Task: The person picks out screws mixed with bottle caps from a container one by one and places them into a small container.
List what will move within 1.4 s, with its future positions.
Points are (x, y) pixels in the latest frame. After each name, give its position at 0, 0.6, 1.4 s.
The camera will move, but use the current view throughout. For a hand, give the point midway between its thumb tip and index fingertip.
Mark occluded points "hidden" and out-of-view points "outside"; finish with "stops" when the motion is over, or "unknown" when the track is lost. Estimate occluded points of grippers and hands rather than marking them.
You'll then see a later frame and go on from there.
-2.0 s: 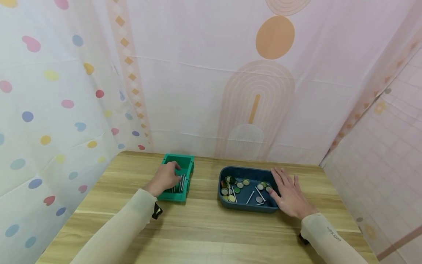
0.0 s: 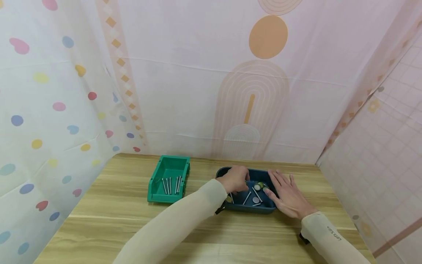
left hand: (238, 184) (240, 192) (240, 193)

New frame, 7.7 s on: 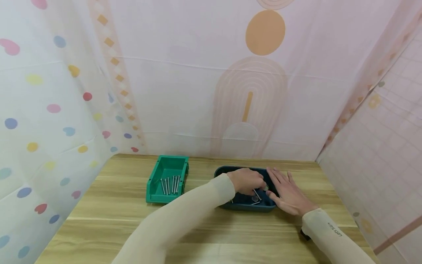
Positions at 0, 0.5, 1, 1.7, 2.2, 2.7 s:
left hand: (247, 193) (248, 199) (248, 199) (241, 199) (239, 190) (232, 178)

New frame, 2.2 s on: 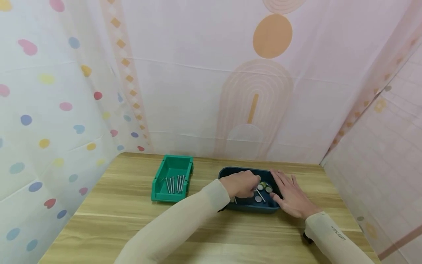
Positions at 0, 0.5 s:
left hand: (243, 191) (236, 179)

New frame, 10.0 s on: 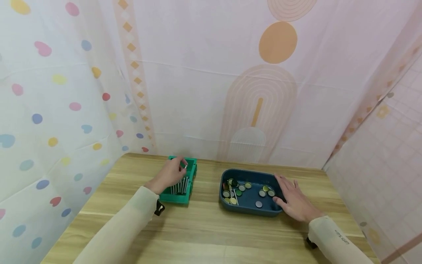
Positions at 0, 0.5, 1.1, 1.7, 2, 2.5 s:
long silver screw: (185, 168) (182, 176) (181, 185) hidden hidden hidden
left hand: (178, 166) (176, 172) (175, 174) (177, 167) (184, 166) (204, 172)

